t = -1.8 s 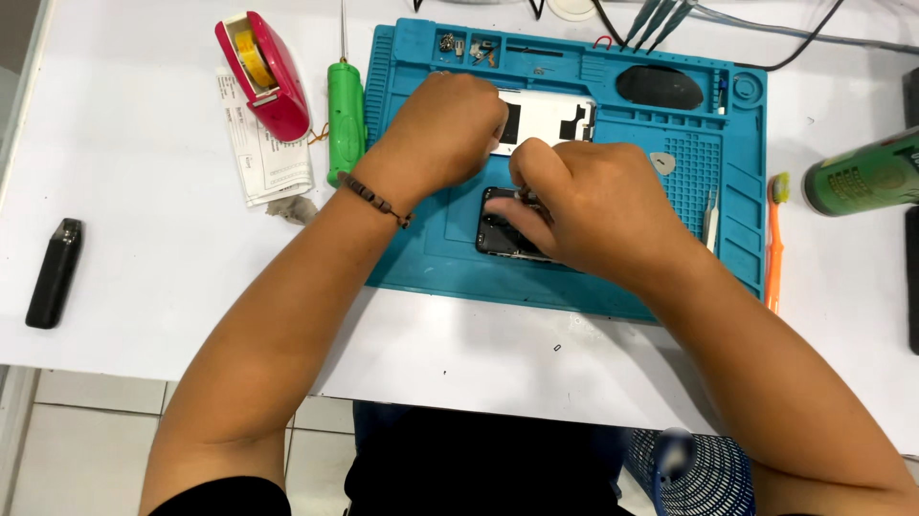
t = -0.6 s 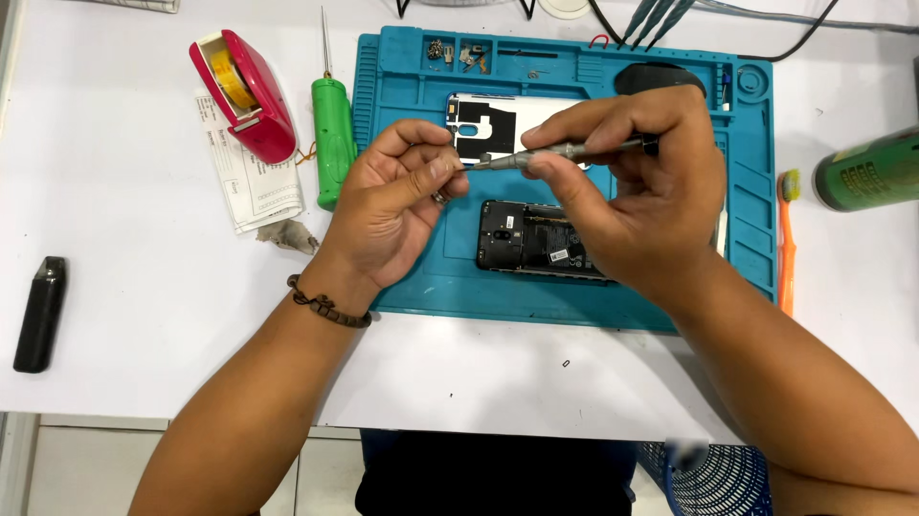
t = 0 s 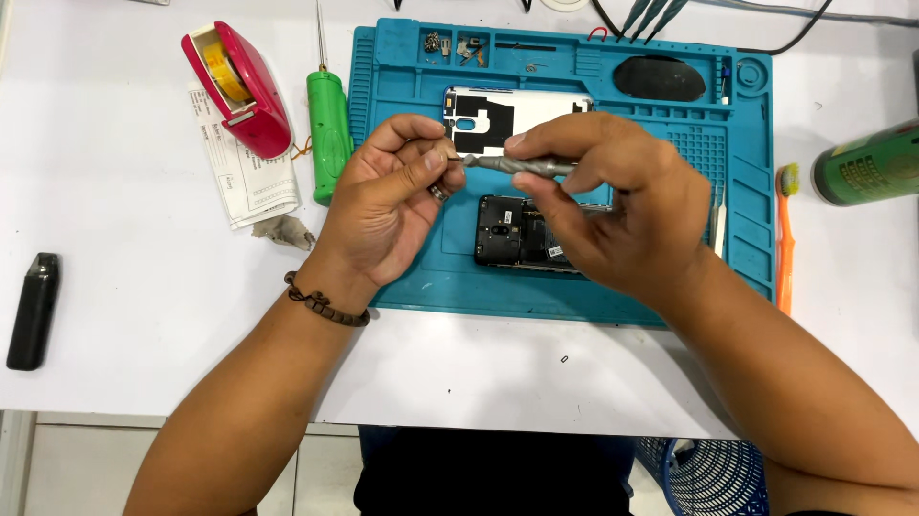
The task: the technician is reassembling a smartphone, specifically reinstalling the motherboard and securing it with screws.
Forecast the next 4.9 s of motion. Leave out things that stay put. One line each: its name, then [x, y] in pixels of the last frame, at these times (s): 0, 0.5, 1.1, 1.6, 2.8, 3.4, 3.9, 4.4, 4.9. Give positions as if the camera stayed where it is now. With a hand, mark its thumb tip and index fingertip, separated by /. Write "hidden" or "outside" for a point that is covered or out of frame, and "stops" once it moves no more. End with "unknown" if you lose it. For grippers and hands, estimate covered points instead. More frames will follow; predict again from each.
silver precision screwdriver: [538, 168] [527, 164] [508, 180] [500, 189] hidden hidden [609, 138] [662, 168] [658, 171]
left hand: [442, 157]/[438, 133] [446, 161]/[437, 134] [459, 222]/[491, 169] [466, 219]/[488, 178] [469, 216]/[493, 168] [465, 216]/[492, 170] [456, 184]/[475, 155] [501, 143]/[514, 146] [504, 145]/[507, 150]
right hand: [521, 176]/[582, 167] [512, 179]/[570, 182] [496, 198]/[496, 158] [484, 202]/[493, 175] [469, 204]/[500, 169] [473, 189]/[513, 176] [559, 170]/[587, 134] [653, 161]/[688, 148] [641, 168]/[676, 152]

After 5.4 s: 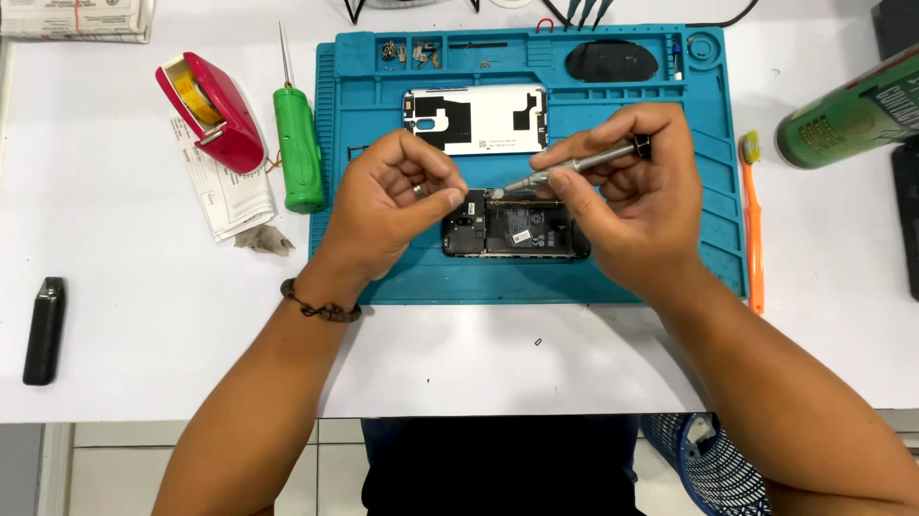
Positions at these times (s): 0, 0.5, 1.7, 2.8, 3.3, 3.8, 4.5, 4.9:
silver precision screwdriver: [572, 166] [560, 167] [440, 204] hidden hidden hidden [632, 118] [644, 124]
left hand: [457, 192]/[434, 182] [464, 200]/[455, 161] [411, 233]/[435, 210] [402, 187]/[415, 171] [402, 186]/[415, 172] [408, 186]/[414, 172] [435, 146]/[439, 128] [487, 148]/[485, 156]
right hand: [556, 173]/[601, 145] [551, 172]/[596, 146] [441, 220]/[435, 201] [418, 214]/[444, 214] [433, 237]/[425, 201] [409, 224]/[433, 191] [558, 145]/[610, 107] [627, 115]/[681, 88]

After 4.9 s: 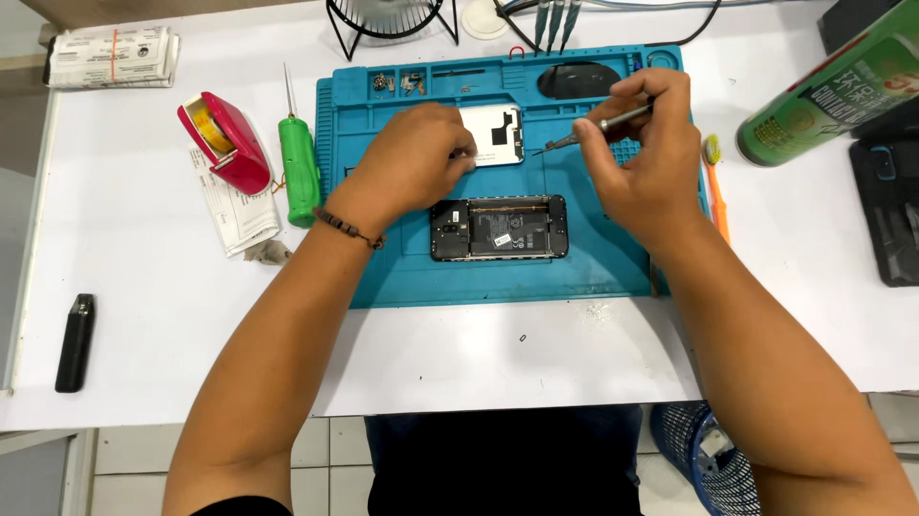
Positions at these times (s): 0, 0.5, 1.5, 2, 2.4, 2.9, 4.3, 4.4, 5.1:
silver precision screwdriver: [596, 128] [580, 135] [473, 157] [458, 140] [453, 143] [415, 170] hidden hidden hidden
tiny screw: hidden hidden [430, 211] [438, 212] [437, 212] [436, 230] hidden hidden hidden
left hand: [468, 160]/[467, 168] [466, 161]/[459, 172] [421, 209]/[427, 208] [427, 216]/[425, 170] [430, 219]/[425, 176] [432, 230]/[441, 188] [394, 253]/[423, 234] [393, 254]/[435, 220] [333, 174]/[338, 159]
right hand: [581, 121]/[622, 94] [564, 135]/[601, 104] [508, 184]/[543, 153] [511, 187]/[548, 159] [508, 191]/[545, 162] [465, 216]/[485, 177] [422, 239]/[411, 234] [409, 242]/[416, 235] [388, 249]/[413, 236]

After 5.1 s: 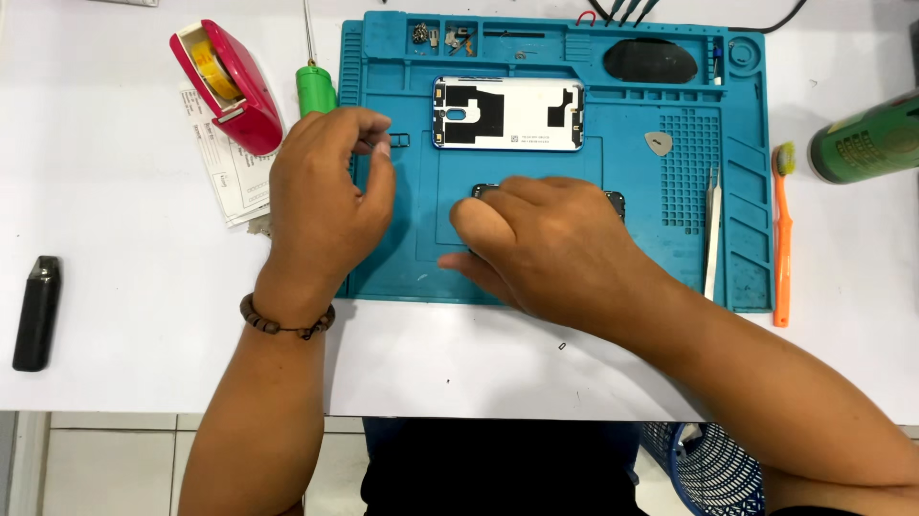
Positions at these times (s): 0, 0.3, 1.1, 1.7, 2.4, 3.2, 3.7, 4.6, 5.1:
silver precision screwdriver: hidden hidden hidden [707, 96] [723, 119] stops
blue phone back cover with white inside: [508, 113] [508, 113] [508, 113] [508, 113] [505, 115] [478, 169] [452, 154] [565, 140] [551, 151]
left hand: [377, 145]/[384, 127] [401, 158]/[409, 145] [460, 227]/[489, 188] [499, 259]/[507, 190] [495, 264]/[502, 195] [445, 170]/[440, 121] [413, 147]/[405, 100] [507, 135]/[508, 110] [511, 192]/[501, 86]
right hand: [441, 243]/[481, 235] [449, 230]/[495, 227] [477, 248]/[479, 265] [684, 100]/[712, 88] [544, 165]/[545, 61] [562, 251]/[582, 118] [581, 262]/[583, 175] [639, 150]/[640, 129] [622, 158]/[631, 160]

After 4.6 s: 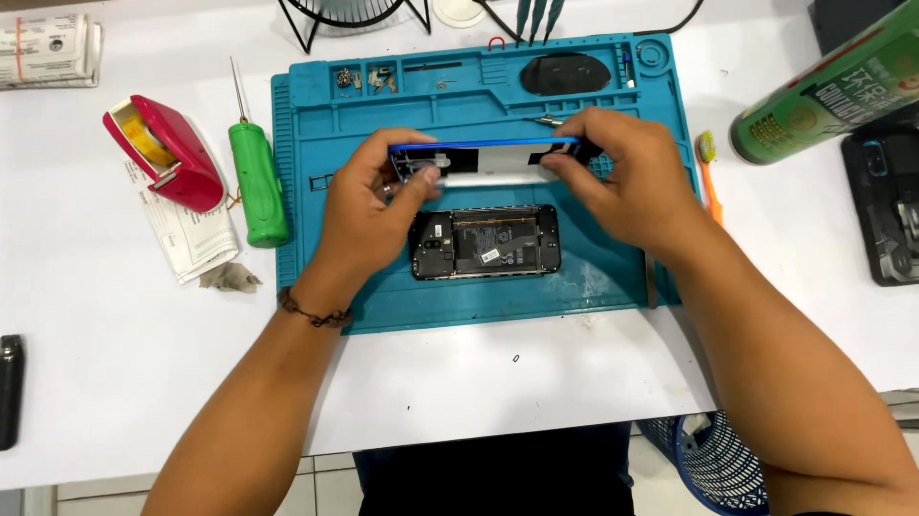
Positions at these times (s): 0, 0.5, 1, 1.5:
blue phone back cover with white inside: [488, 161] [458, 169] [467, 200] [461, 216]
left hand: [426, 165]/[423, 141] [425, 220]/[396, 125] [418, 196]/[418, 161] [407, 178]/[413, 173]
right hand: [555, 162]/[552, 142] [536, 172]/[540, 174] [530, 201]/[534, 171] [526, 227]/[508, 173]

